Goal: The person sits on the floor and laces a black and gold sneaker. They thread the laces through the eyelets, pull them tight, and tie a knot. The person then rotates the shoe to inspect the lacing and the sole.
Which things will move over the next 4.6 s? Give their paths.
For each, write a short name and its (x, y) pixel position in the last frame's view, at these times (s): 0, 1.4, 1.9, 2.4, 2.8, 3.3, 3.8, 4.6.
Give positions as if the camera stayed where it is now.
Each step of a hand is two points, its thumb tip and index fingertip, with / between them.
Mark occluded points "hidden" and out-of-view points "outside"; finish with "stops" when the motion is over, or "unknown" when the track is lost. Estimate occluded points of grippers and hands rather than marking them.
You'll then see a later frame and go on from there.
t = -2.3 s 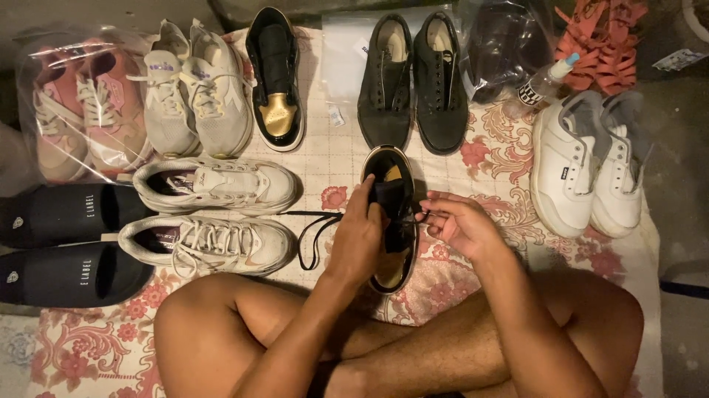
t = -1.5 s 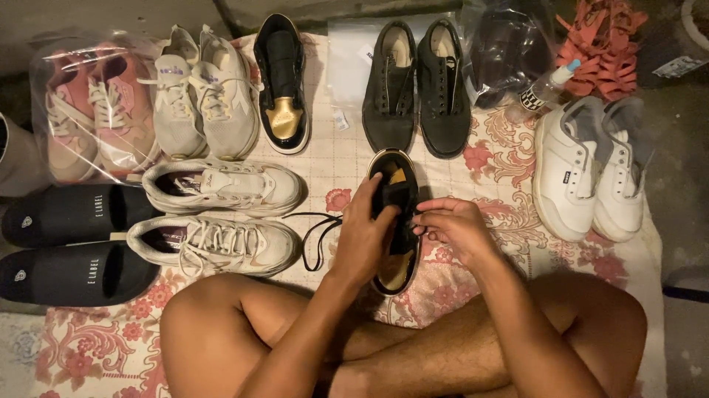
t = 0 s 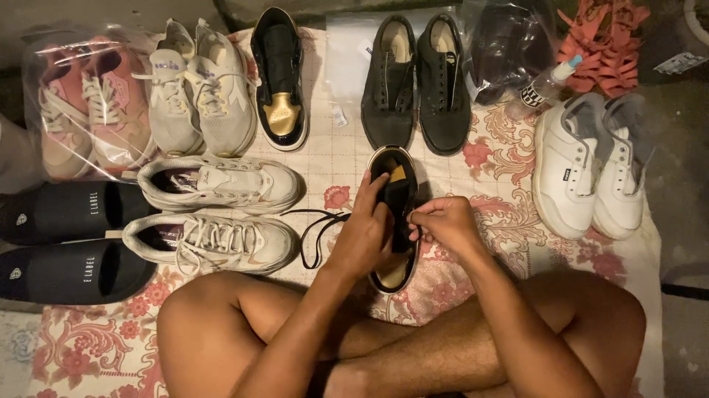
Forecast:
left hand: (388, 223)/(386, 217) (366, 212)/(368, 212) (353, 203)/(358, 204) (345, 200)/(347, 203) (352, 199)/(355, 205) (340, 199)/(344, 203) (345, 199)/(349, 204) (346, 195)/(352, 201)
right hand: (416, 221)/(414, 218) (414, 217)/(417, 208) (429, 211)/(424, 190) (417, 206)/(401, 198) (408, 191)/(400, 172) (393, 193)/(393, 189) (388, 193)/(394, 186) (395, 192)/(400, 193)

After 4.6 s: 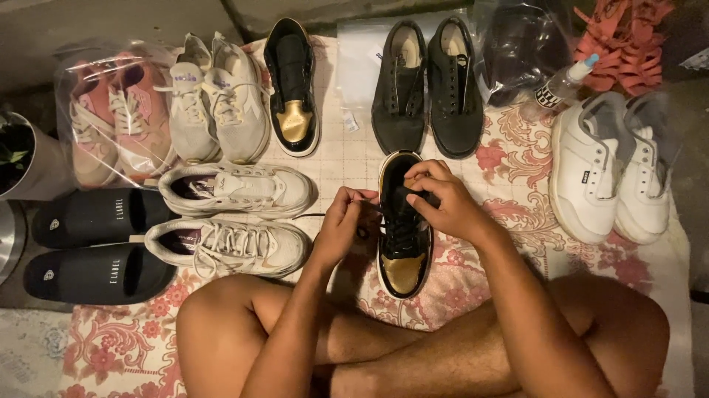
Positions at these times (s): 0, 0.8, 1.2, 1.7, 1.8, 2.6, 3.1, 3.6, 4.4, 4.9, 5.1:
black shoelace: (388, 226) (370, 230) (376, 238) (411, 220) (411, 220) (407, 229) stops
left hand: (358, 202)/(364, 207) (390, 237)/(393, 235) (451, 272)/(445, 268) (392, 233)/(371, 215) (391, 230)/(374, 214) (390, 227)/(385, 221) (387, 223)/(384, 219) (391, 234)/(396, 224) (402, 225)/(394, 226) (401, 219)/(396, 221) (400, 216)/(393, 220)
right hand: (406, 198)/(412, 199) (410, 188)/(408, 186) (422, 238)/(423, 239) (490, 218)/(489, 205) (488, 217)/(487, 196) (397, 196)/(401, 191) (398, 201)/(404, 196) stops

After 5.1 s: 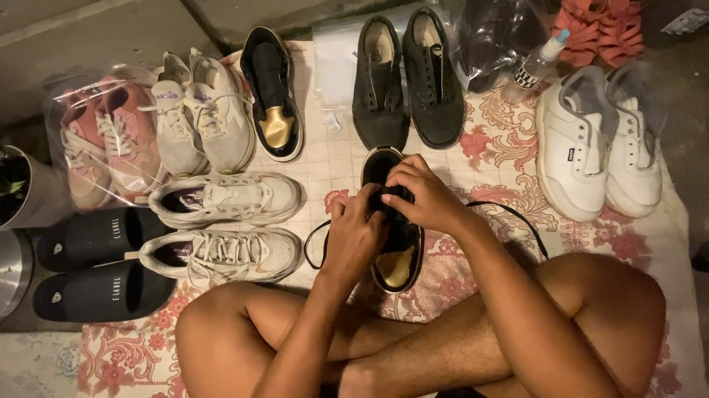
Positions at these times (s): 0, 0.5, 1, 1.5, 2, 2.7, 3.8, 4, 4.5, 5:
left hand: (386, 214)/(379, 218) (387, 220)/(389, 221) (384, 221)/(388, 226) (384, 220)/(388, 215) (367, 219)/(367, 213) (371, 236)/(369, 230) (361, 245)/(363, 224) (349, 225)/(350, 219) (344, 211)/(340, 211) (348, 215)/(346, 214)
right hand: (385, 199)/(390, 193) (385, 198)/(391, 192) (386, 202)/(390, 194) (389, 200)/(394, 194) (386, 197)/(393, 193) (389, 199)/(396, 194) (394, 202)/(398, 197) (391, 203)/(398, 196) (391, 203)/(389, 184) (377, 232)/(385, 228)

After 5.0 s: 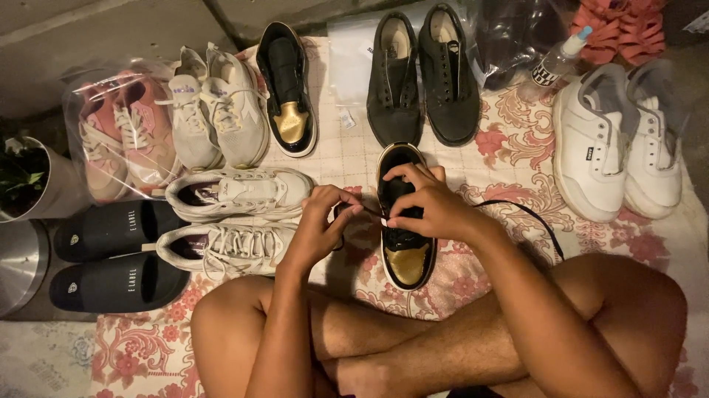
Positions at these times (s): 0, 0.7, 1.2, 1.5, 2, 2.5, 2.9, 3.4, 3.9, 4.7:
left hand: (361, 208)/(358, 207) (353, 216)/(348, 216) (342, 218)/(337, 216) (345, 215)/(339, 214) (355, 224)/(352, 221) (360, 226)/(357, 223) (354, 225)/(350, 222) (351, 223)/(350, 222) (347, 221)/(343, 220) (334, 211)/(332, 209)
right hand: (389, 225)/(398, 222) (407, 237)/(416, 236) (419, 242)/(415, 235) (400, 244)/(409, 244) (412, 242)/(404, 232) (416, 255)/(417, 250) (430, 253)/(424, 253) (440, 248)/(434, 249) (453, 249)/(449, 253) (457, 246)/(453, 248)

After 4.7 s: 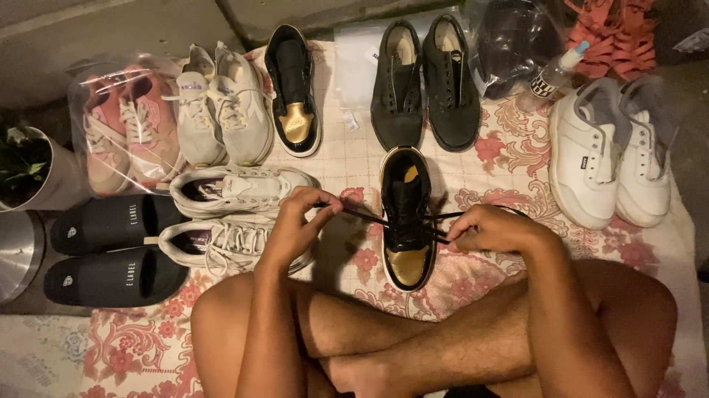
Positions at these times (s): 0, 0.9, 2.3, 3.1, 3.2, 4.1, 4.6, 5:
left hand: (339, 210)/(337, 209) (312, 202)/(302, 172) (337, 198)/(343, 191) (377, 220)/(374, 214) (378, 217)/(375, 213) (383, 221)/(380, 219) (391, 221)/(384, 218) (394, 219)/(388, 211)
right hand: (457, 249)/(453, 251) (460, 250)/(455, 253) (461, 263)/(450, 249) (413, 192)/(403, 190) (412, 203)/(404, 199) (403, 212)/(396, 206) stops

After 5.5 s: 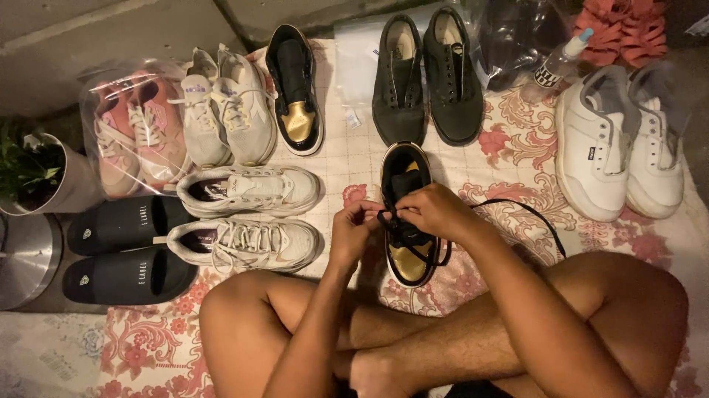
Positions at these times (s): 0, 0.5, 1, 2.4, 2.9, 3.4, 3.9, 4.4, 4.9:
black shoelace: (411, 231) (411, 231) (397, 219) (411, 223) stops
left hand: (390, 217)/(384, 208) (380, 212)/(372, 205) (260, 189)/(264, 183) (398, 208)/(392, 214) (394, 207)/(395, 209) (377, 225)/(373, 216) (393, 227)/(384, 219) (383, 227)/(378, 214) (375, 222)/(374, 216)
right hand: (405, 213)/(399, 213) (406, 216)/(404, 217) (405, 215)/(400, 216) (415, 204)/(405, 199) (406, 207)/(392, 206) (401, 215)/(399, 213) (401, 213)/(401, 211) (409, 212)/(410, 210) (443, 207)/(440, 209)

